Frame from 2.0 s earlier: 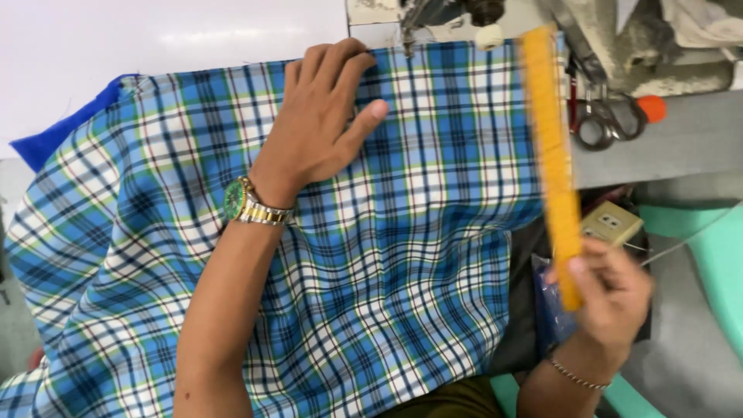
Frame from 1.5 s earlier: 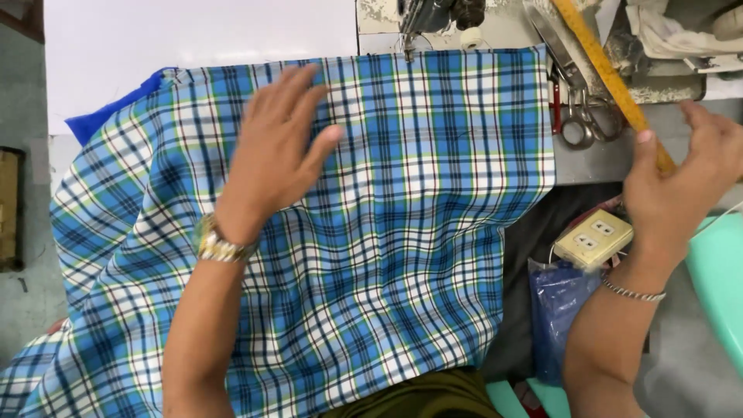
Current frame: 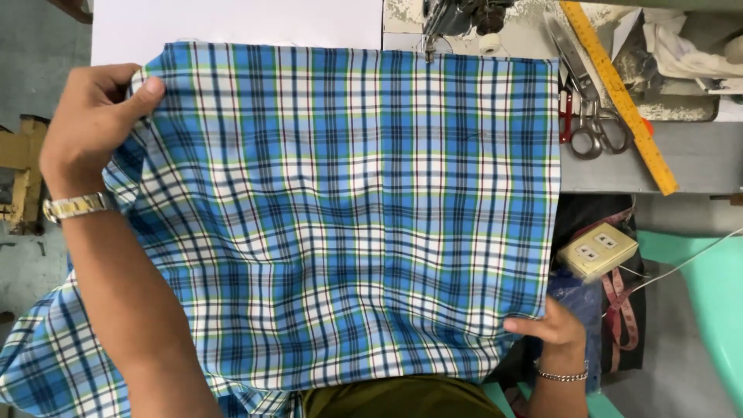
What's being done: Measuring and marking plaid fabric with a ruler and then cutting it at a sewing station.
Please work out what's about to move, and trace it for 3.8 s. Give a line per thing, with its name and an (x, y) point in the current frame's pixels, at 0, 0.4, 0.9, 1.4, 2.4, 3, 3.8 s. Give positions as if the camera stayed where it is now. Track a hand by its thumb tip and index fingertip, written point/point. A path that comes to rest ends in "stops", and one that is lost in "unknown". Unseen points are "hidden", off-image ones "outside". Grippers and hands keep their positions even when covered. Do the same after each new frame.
blue plaid fabric: (325, 226) (325, 222) (337, 236) (335, 224) (329, 216) stops
left hand: (165, 78)/(115, 111) (160, 70)/(151, 94) (208, 151)/(204, 136) (190, 82)/(157, 84) (392, 113)/(394, 62) stops
right hand: (504, 322)/(496, 281) (495, 340)/(506, 332) (495, 337)/(524, 337) (487, 361)/(496, 364) (500, 132)/(516, 91) (535, 65)/(547, 56) (480, 111)/(495, 68)

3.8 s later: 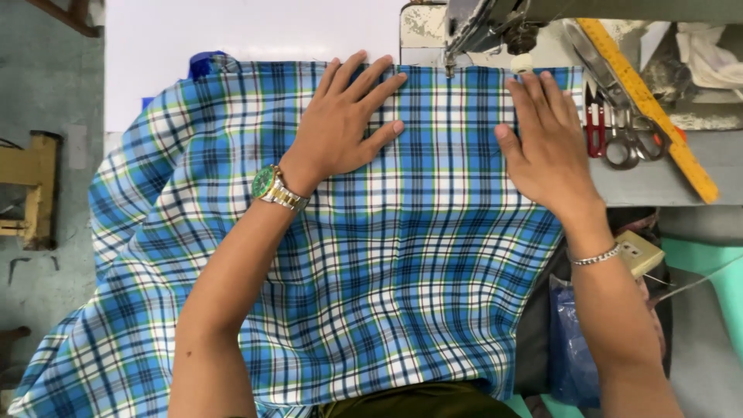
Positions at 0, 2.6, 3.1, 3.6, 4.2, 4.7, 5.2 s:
left hand: (402, 124)/(403, 74) (439, 150)/(433, 79) stops

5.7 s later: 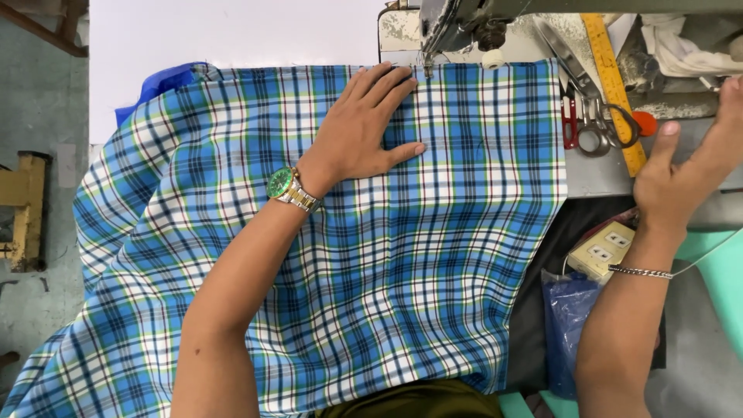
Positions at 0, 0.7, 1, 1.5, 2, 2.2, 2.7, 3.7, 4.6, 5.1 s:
blue plaid fabric: (318, 232) (315, 234) (313, 237) (311, 244) stops
left hand: (427, 147)/(416, 80) (425, 145)/(415, 78) (425, 144)/(415, 76) (384, 148)/(370, 92) (249, 157)/(210, 109) (241, 147)/(208, 98) (218, 123)/(199, 78) (197, 120)/(163, 139) (392, 145)/(378, 86) (398, 156)/(396, 95)
right hand: (675, 122)/(731, 85) (676, 124)/(732, 82) (628, 133)/(639, 122) (556, 143)/(559, 118) (520, 165)/(518, 138) (490, 177)/(484, 137) (484, 189)/(486, 132) (473, 172)/(475, 121) (471, 175)/(476, 122) (497, 125)/(529, 80)

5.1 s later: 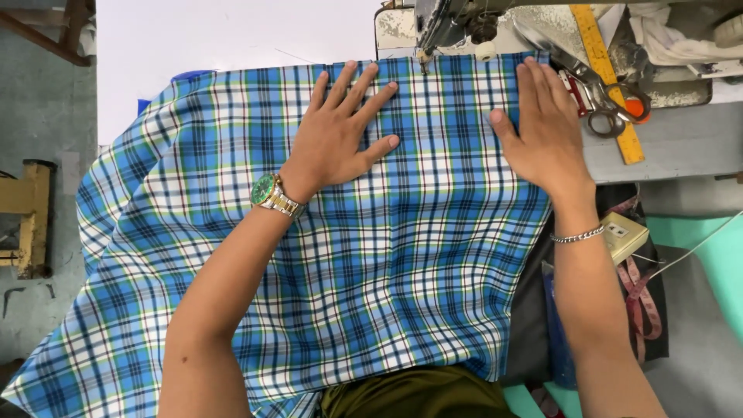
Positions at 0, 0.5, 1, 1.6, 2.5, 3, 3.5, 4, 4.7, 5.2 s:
blue plaid fabric: (311, 226) (310, 227) (310, 224) (311, 221) (314, 202) (310, 192) (308, 191) (312, 195) stops
left hand: (397, 140)/(394, 82) (398, 142)/(394, 83) (398, 139)/(394, 81) (398, 131)/(392, 73) (397, 118)/(395, 56) (409, 124)/(402, 58) (409, 122)/(402, 52) (429, 98)/(420, 40) (433, 104)/(421, 38) (433, 104)/(422, 38)
right hand: (493, 108)/(522, 66) (475, 110)/(492, 63) (459, 123)/(482, 65) (455, 130)/(467, 70) (454, 127)/(468, 70) (458, 140)/(465, 87) (459, 136)/(468, 82) (689, 109)/(718, 110) (668, 104)/(715, 71) (670, 105)/(714, 75)

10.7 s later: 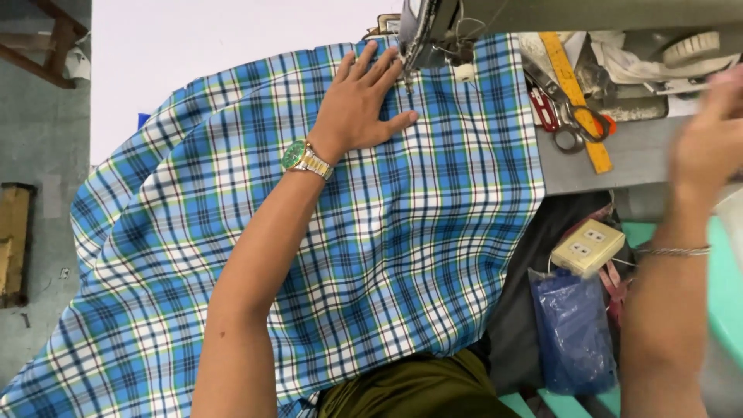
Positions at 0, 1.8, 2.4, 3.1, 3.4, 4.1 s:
blue plaid fabric: (296, 221) (323, 250) (325, 248) (318, 255) (283, 276) (284, 290)
large metal scissors: (556, 98) (556, 98) (556, 98) (555, 96) (571, 146) (476, 249)
left hand: (416, 118)/(401, 60) (384, 258)/(403, 199) (428, 192)/(421, 197) (423, 189)/(410, 203) (425, 189)/(419, 203) (420, 189)/(412, 201)
right hand: (713, 81)/(701, 72) outside (584, 143)/(599, 121) (573, 137)/(573, 117) (588, 190)/(582, 161) (503, 288)/(500, 257)

